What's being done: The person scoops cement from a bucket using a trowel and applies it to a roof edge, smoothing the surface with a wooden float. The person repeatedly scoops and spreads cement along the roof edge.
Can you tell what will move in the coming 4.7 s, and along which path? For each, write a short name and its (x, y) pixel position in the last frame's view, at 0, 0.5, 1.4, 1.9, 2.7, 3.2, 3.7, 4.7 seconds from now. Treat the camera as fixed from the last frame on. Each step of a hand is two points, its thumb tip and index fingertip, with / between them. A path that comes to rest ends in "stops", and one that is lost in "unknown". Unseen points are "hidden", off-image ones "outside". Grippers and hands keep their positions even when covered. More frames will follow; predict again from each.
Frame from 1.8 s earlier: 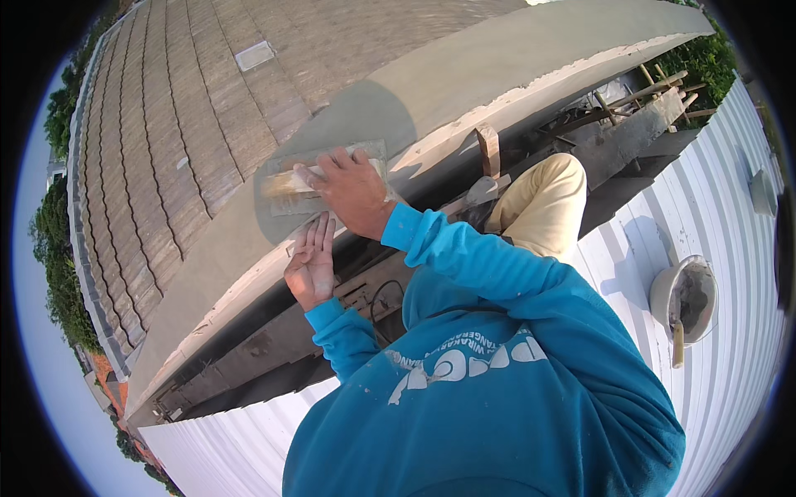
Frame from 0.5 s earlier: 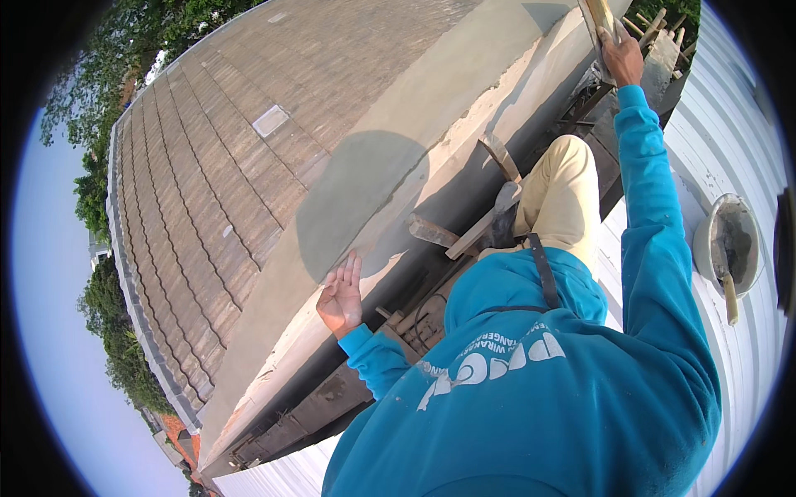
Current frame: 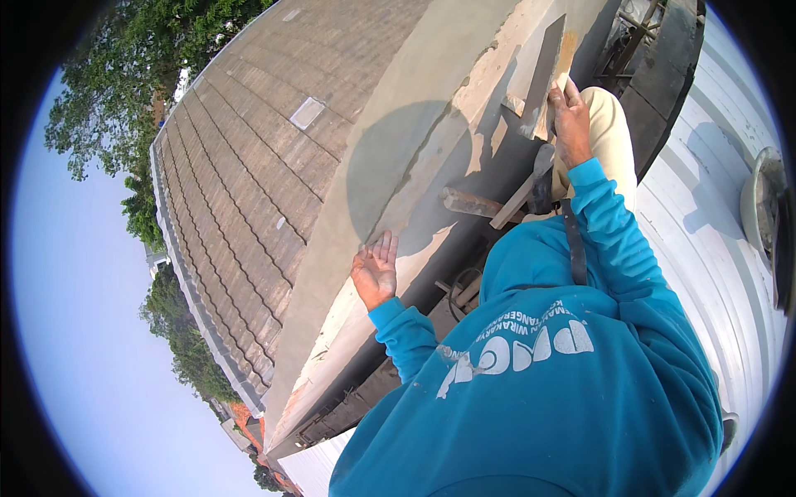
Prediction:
wooden-handled rectangular float: (549, 77) (436, 158) (513, 65) (459, 109) (499, 71) (422, 167) (526, 6) (371, 169)
left hand: (362, 249)/(373, 236) (356, 248)/(367, 236) (330, 274)/(340, 269) (332, 274)/(362, 274) (338, 274)/(369, 278) (342, 263)/(365, 272) (340, 270)/(370, 274) (342, 274)/(362, 276)
right hand: (548, 82)/(549, 73) (447, 169)/(453, 140) (522, 69)/(537, 34) (489, 122)/(468, 82) (511, 79)/(499, 39) (447, 176)/(423, 141) (525, 7)/outside (388, 172)/(366, 150)

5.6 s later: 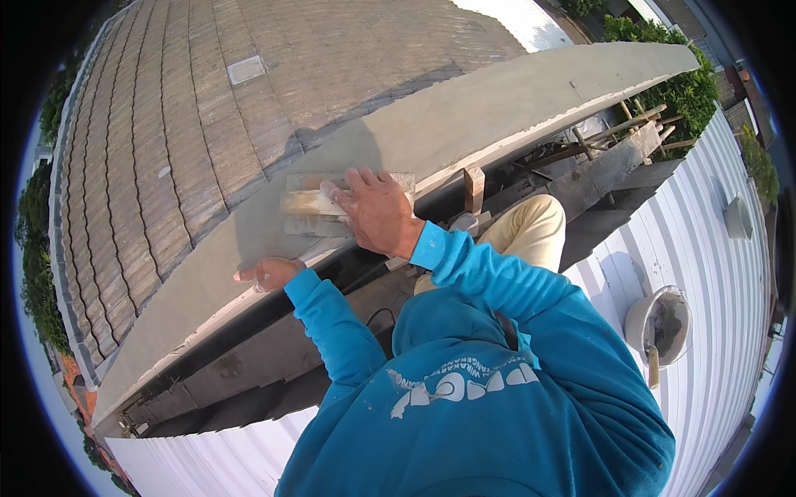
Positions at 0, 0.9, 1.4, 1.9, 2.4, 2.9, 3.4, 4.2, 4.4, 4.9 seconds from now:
wooden-handled rectangular float: (338, 204) (510, 86) (342, 170) (345, 188) (436, 108) (525, 96) (471, 113) (461, 242) (436, 256) (365, 260)
left hand: (233, 275)/(257, 274) (239, 280)/(249, 279) (236, 275)/(256, 279) (243, 269)/(251, 284) (238, 273)/(256, 288) (239, 271)/(251, 284) (235, 280)/(249, 293) (395, 268)/(407, 251) (394, 271)/(415, 249) (338, 276)/(350, 252)
right hand: (353, 211)/(336, 177) (511, 84)/(528, 63) (353, 178)/(347, 144) (355, 200)/(351, 165) (442, 111)/(446, 84) (530, 102)/(539, 80) (485, 117)/(490, 93) (479, 242)/(463, 226) (446, 253)/(425, 238) (433, 264)/(404, 259)

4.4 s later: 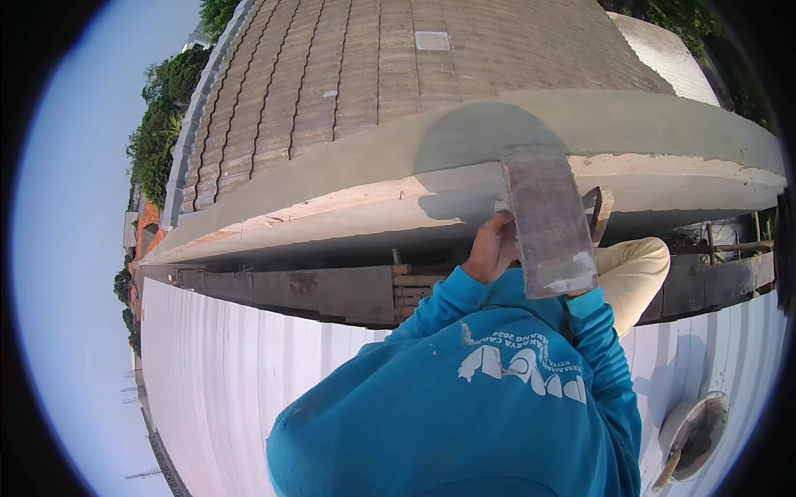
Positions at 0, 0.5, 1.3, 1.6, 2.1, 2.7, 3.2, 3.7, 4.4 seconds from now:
wooden-handled rectangular float: (549, 221) (491, 190) (360, 168) (476, 149) (410, 156) (307, 179) (424, 158) (455, 144) (698, 215)
left hand: (510, 210)/(534, 205) (462, 191)/(481, 179) (363, 160)/(346, 164) (481, 158)/(461, 145) (416, 152)/(398, 147) (308, 176)/(292, 180) (429, 168)/(413, 156) (461, 141)/(443, 127) (709, 202)/(700, 198)
right hand: (558, 223)/(546, 207) (544, 223)/(521, 214) (617, 233)/(607, 224) (577, 191)/(568, 182) (638, 235)/(632, 228) (652, 229)/(653, 222) (626, 188)/(627, 175) (692, 321)/(691, 316) (663, 458)/(663, 466)

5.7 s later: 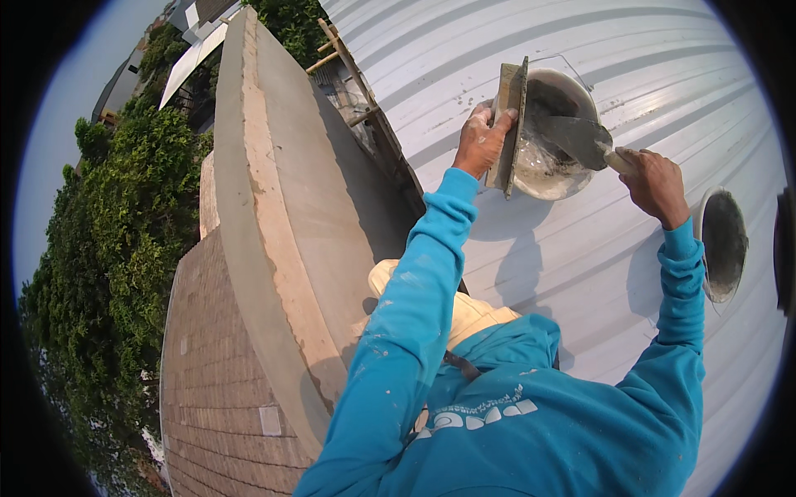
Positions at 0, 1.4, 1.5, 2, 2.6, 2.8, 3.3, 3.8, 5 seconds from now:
wooden-handled rectangular float: (511, 128) (518, 146) (516, 146) (477, 128) (439, 115) (474, 123) (490, 121) (455, 132) outside
pointed metal trowel: (587, 144) (568, 171) (563, 172) (542, 153) (544, 132) (543, 121) (549, 105) (550, 134) hidden
left hand: (511, 111)/(505, 114) (519, 132)/(506, 128) (518, 132)/(505, 129) (471, 116)/(475, 120) (425, 111)/(436, 100) (448, 117)/(466, 109) (459, 135)/(478, 127) (433, 147)/(454, 133) outside
right hand: (628, 177)/(621, 151) (601, 194)/(596, 178) (599, 196)/(594, 180) (585, 185)/(580, 169) (598, 168)/(594, 151) (603, 170)/(599, 139) (611, 180)/(610, 141) (594, 156)/(597, 138) (316, 346)/(315, 331)

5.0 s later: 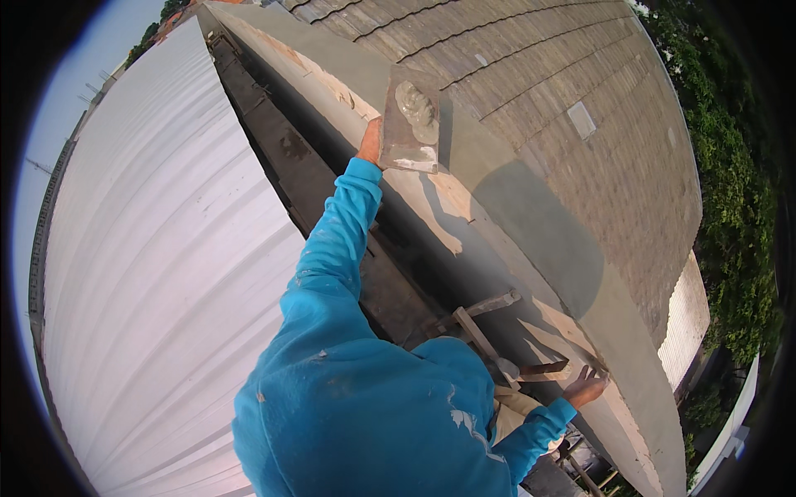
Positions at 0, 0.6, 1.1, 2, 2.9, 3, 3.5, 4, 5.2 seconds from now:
wooden-handled rectangular float: (412, 119) (418, 106) (529, 210) (372, 84) (358, 74) (353, 73) (370, 87) (516, 193) (386, 78)
left hand: (389, 112)/(409, 115) (422, 98)/(407, 97) (537, 217)/(529, 190) (376, 82)/(361, 79) (360, 73)/(351, 68) (353, 70)/(343, 68) (374, 80)/(365, 76) (520, 190)/(504, 178) (372, 73)/(386, 74)
right hand: (608, 377)/(607, 374) (607, 381)/(607, 380) (609, 378)/(609, 377) (608, 389)/(603, 385) (606, 394)/(601, 388) (607, 397)/(601, 390) (607, 395)/(603, 389) (605, 393)/(602, 384) (610, 398)/(607, 390)

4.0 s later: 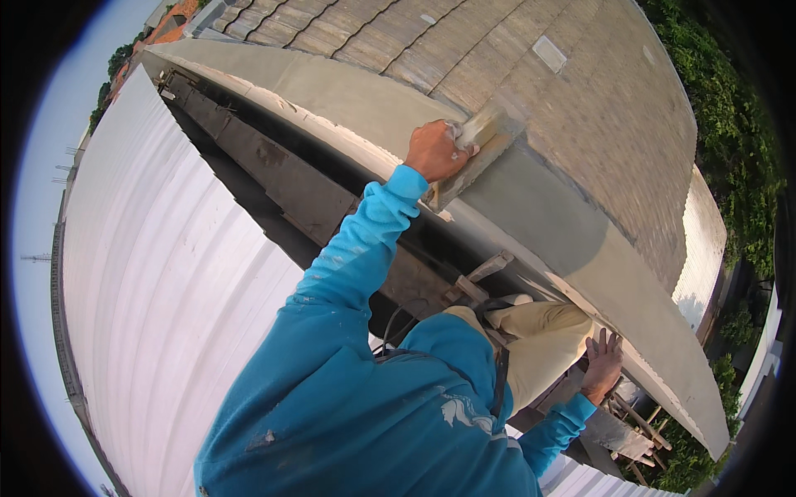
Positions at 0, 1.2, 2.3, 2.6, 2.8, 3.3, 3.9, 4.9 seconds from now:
wooden-handled rectangular float: (473, 154) (311, 75) (313, 70) (284, 70) (282, 73) (300, 86) (476, 170) (313, 87)
left hand: (475, 150)/(457, 141) (296, 75)/(311, 71) (311, 71)/(297, 64) (281, 71)/(274, 71) (280, 73)/(272, 71) (302, 81)/(290, 75) (482, 168)/(467, 147) (310, 79)/(315, 86)

